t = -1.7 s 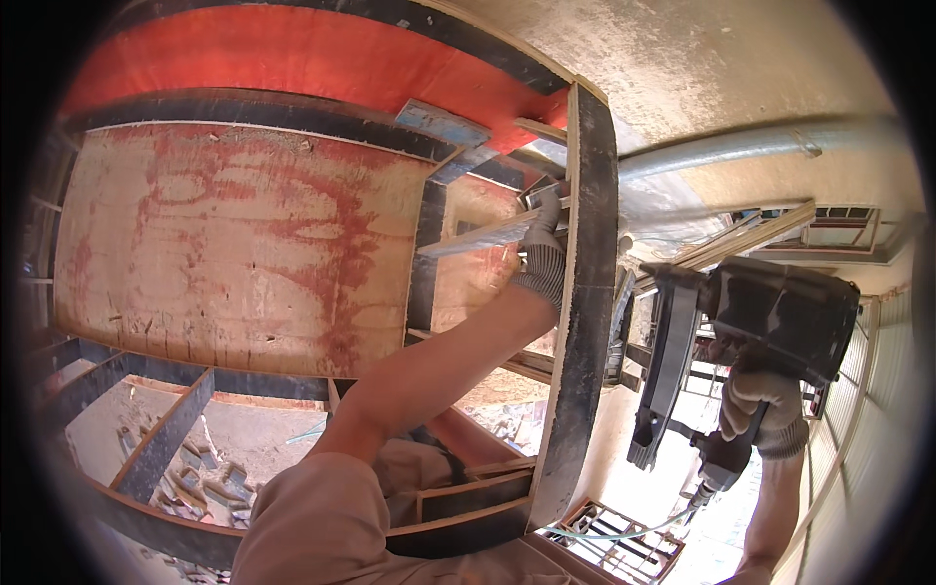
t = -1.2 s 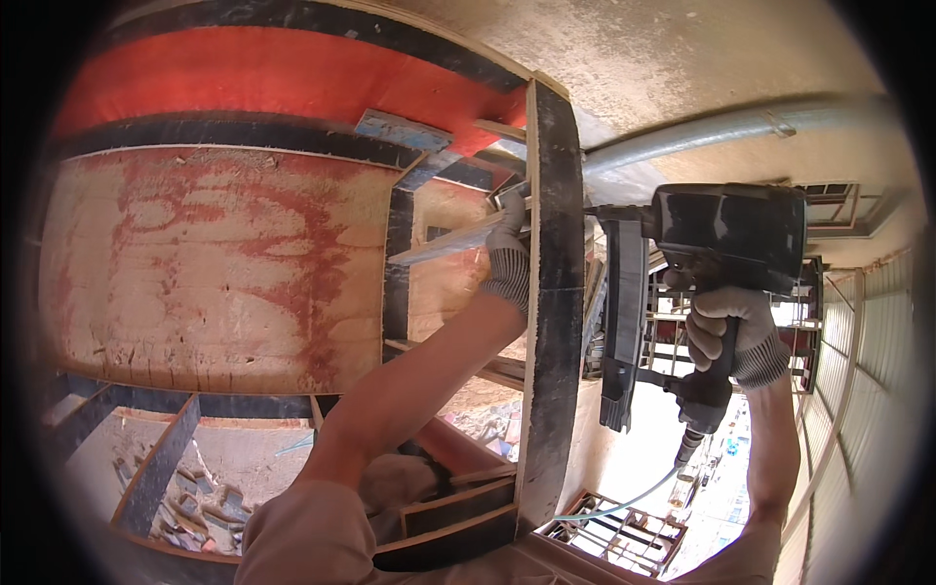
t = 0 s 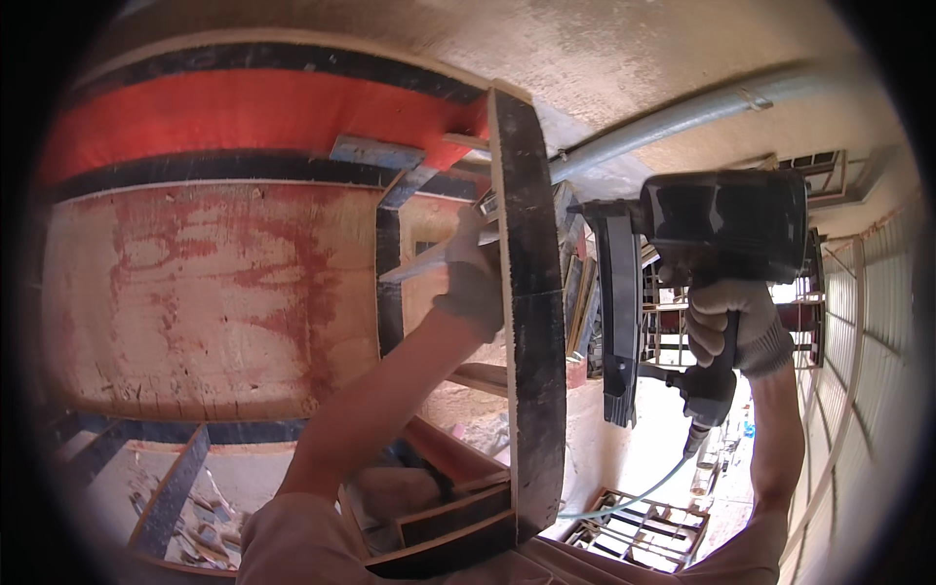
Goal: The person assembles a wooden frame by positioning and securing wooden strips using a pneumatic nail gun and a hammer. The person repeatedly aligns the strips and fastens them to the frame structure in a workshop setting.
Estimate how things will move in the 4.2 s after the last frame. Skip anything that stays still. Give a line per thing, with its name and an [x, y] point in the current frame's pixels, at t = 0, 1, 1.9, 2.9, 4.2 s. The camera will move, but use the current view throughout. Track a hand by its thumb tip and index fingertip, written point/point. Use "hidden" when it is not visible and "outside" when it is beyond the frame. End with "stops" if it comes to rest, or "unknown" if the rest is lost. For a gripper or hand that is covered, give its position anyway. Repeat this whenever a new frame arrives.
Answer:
black pneumatic nail gun: [705, 249] [648, 490] [656, 510] [647, 538] [593, 571]
left hand: [468, 210]/[528, 221] [456, 464]/[395, 474] [473, 457]/[405, 465] [440, 459]/[372, 466] [425, 476]/[408, 444]
right hand: [701, 297]/[710, 312] [632, 534]/[642, 537] [636, 546]/[646, 550] [622, 572]/[627, 571] outside

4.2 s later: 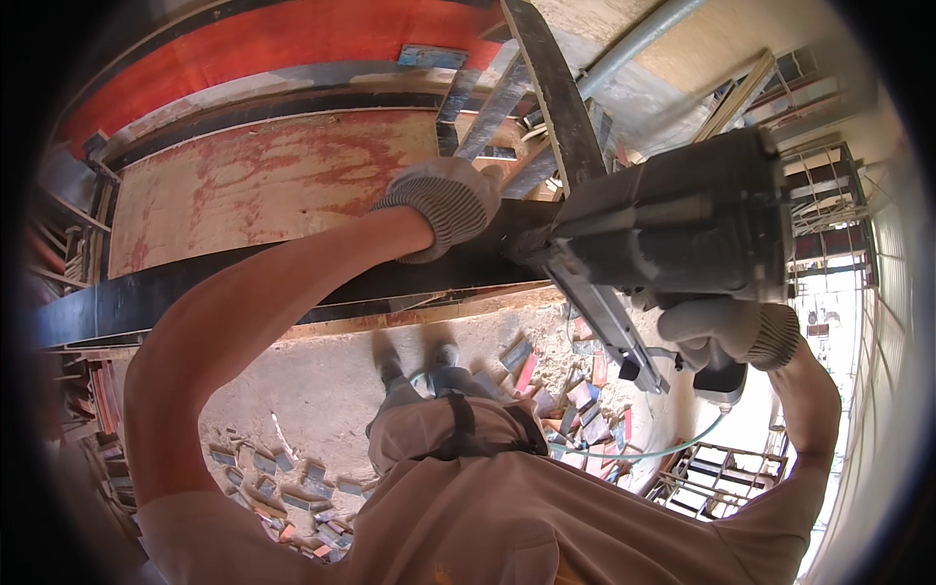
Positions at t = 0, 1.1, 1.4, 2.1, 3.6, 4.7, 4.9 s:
black pneumatic nail gun: [665, 246] [742, 279] [681, 292] [622, 293] [579, 298] [518, 326] [517, 341]
left hand: [485, 187]/[471, 186] [498, 175]/[439, 204] [534, 190]/[481, 196] [477, 170]/[427, 190] [489, 197]/[440, 204] [416, 216]/[367, 174] [407, 215]/[388, 154]
right hand: [664, 331]/[650, 317] [727, 332]/[728, 339] [675, 315]/[650, 303] [629, 323]/[606, 323] [578, 315]/[588, 319] [519, 329]/[510, 328] [516, 342]/[505, 338]

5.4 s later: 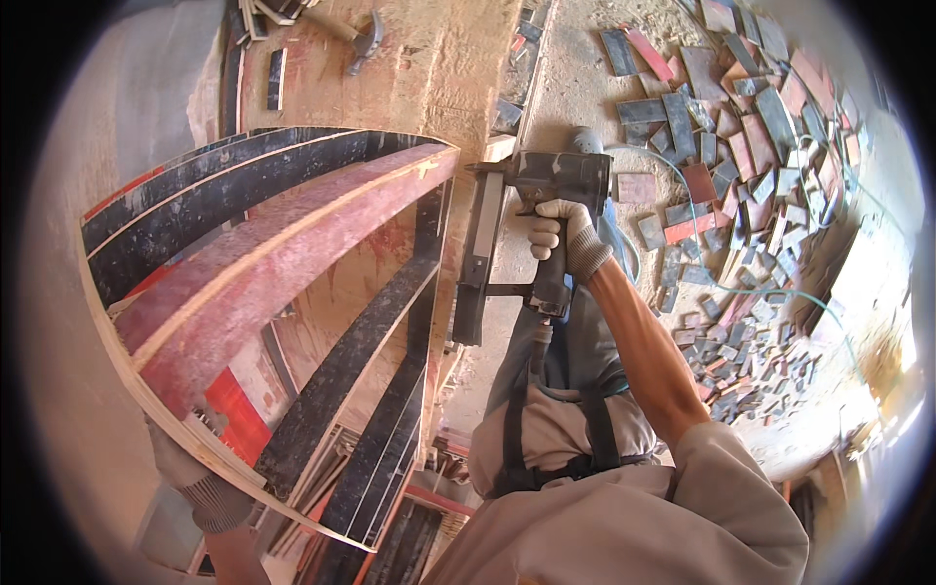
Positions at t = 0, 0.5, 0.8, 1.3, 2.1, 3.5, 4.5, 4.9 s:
black pneumatic nail gun: [544, 202] [536, 209] [534, 210] [584, 319] hidden [144, 521] [136, 499] [133, 492]
left hand: [147, 402]/[170, 378] [132, 398]/[153, 365] [132, 384]/[155, 356] [150, 339]/[188, 322] [135, 341]/[210, 306] [289, 495]/[257, 453] [299, 474]/[251, 427] [307, 438]/[307, 407]
right hand: [541, 207]/[523, 210] [527, 214]/[510, 215] [527, 215]/[513, 220] [534, 377]/[549, 390] outside [112, 521]/[104, 522] [113, 495]/[105, 489] [109, 484]/[95, 492]

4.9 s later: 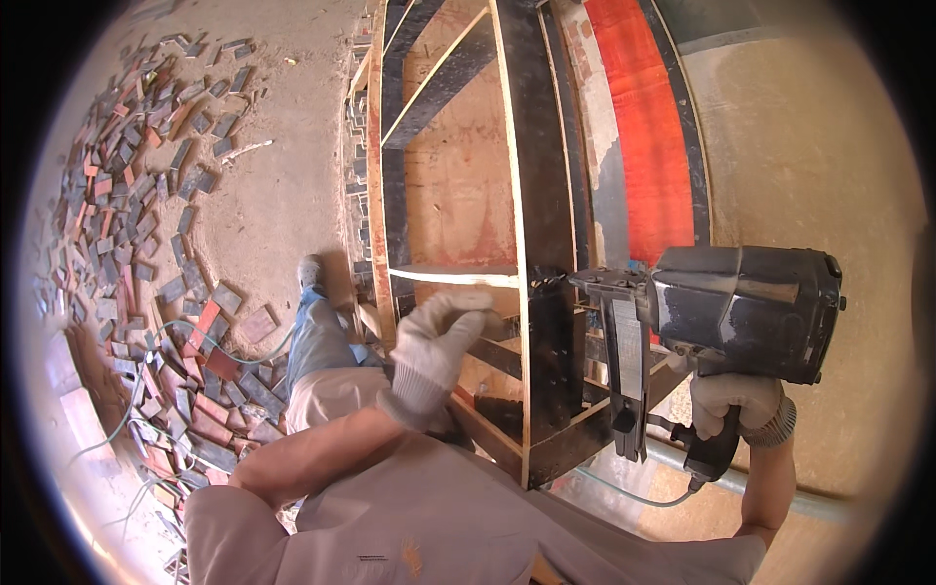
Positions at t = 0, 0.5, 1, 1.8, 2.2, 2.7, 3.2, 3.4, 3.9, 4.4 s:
black pneumatic nail gun: [720, 328] [712, 326] [725, 302] [682, 36] [687, 46] [676, 53] [682, 57] [687, 56] [678, 40] outside
left hand: [483, 314]/[485, 301] [531, 297]/[540, 286] [500, 309]/[516, 285] [493, 14]/[539, 38] [490, 26]/[539, 50] [467, 41]/[524, 75] [499, 85]/[500, 63] [503, 75]/[512, 67] [499, 56]/[513, 54] outside
right hand: [703, 389]/[722, 403] [701, 396]/[729, 406] [711, 364]/[714, 341] [683, 73]/[698, 83] [679, 82]/[675, 84] [691, 91]/[709, 103] [690, 95]/[728, 104] [694, 98]/[729, 100] [689, 74]/[702, 81] outside

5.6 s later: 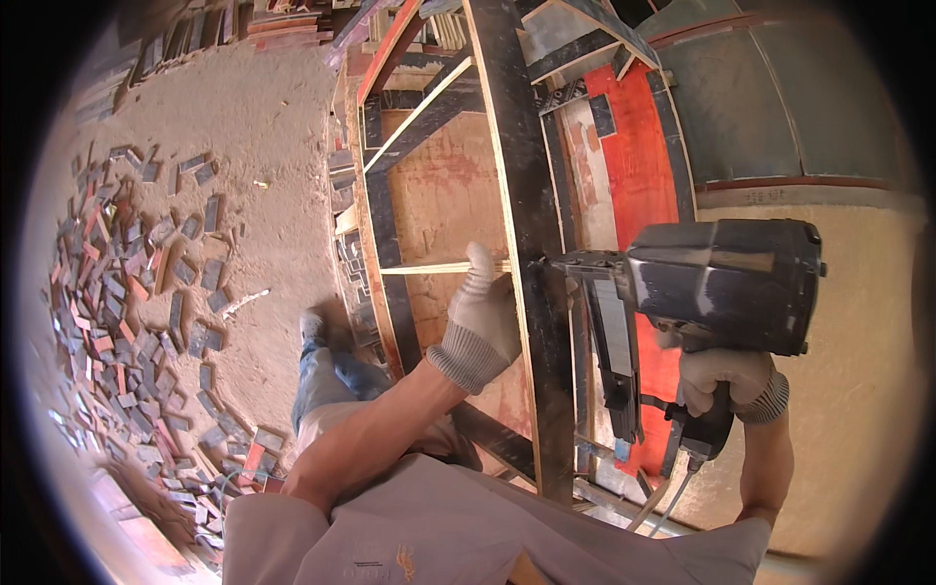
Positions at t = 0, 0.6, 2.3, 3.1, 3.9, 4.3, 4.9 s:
black pneumatic nail gun: [702, 304] [732, 223] [662, 82] [665, 90] [672, 91] [680, 44] outside
left hand: [467, 243]/[550, 249] [430, 93]/[487, 125] [463, 64]/[526, 90] [434, 45]/[528, 75] [456, 51]/[500, 95] [515, 45]/[490, 54] [517, 61]/[501, 70]
right hand: [691, 369]/[705, 379] [718, 280]/[730, 302] [674, 134]/[661, 136] [670, 136]/[674, 138] [676, 135]/[673, 138] [684, 87]/[704, 101] outside

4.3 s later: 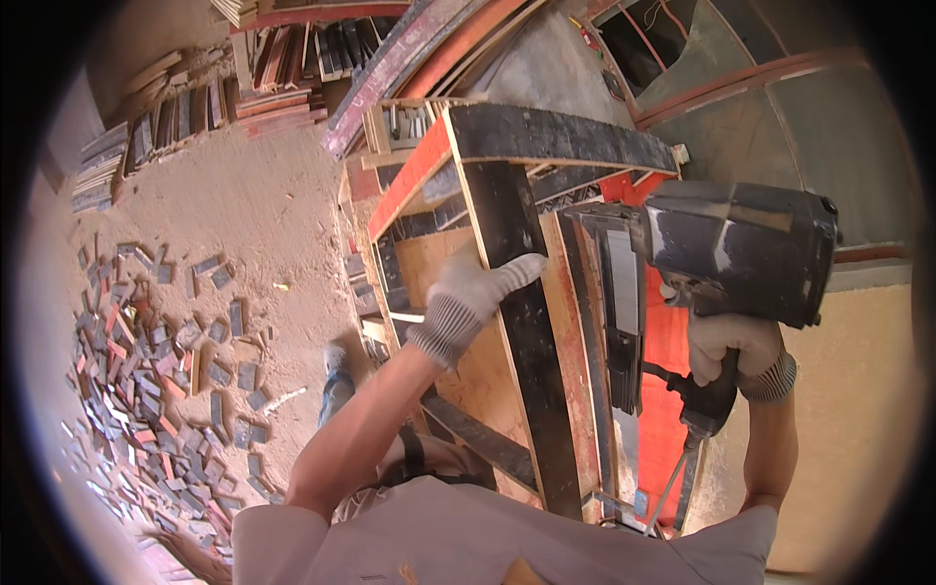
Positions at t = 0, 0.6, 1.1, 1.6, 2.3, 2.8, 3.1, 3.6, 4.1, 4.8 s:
black pneumatic nail gun: [714, 271] [622, 134] [650, 147] [657, 159] [645, 192] [650, 229] [650, 235] [654, 267] [701, 208] [673, 173]
left hand: [539, 267]/[510, 258] [541, 282]/[523, 277] [543, 279]/[529, 272] [538, 284]/[526, 274] [540, 286]/[513, 298] [541, 279]/[516, 300] [541, 281]/[517, 298] [533, 283]/[502, 295] [434, 222]/[431, 274] [540, 130]/[541, 185]
right hand: [703, 338]/[718, 358] [633, 199]/[648, 220] [655, 217]/[680, 231] [667, 222]/[683, 232] [652, 260]/[653, 276] [654, 300]/[667, 316] [664, 312]/[643, 300] [642, 340]/[651, 355] [690, 259]/[680, 270] [656, 160]/[661, 167]

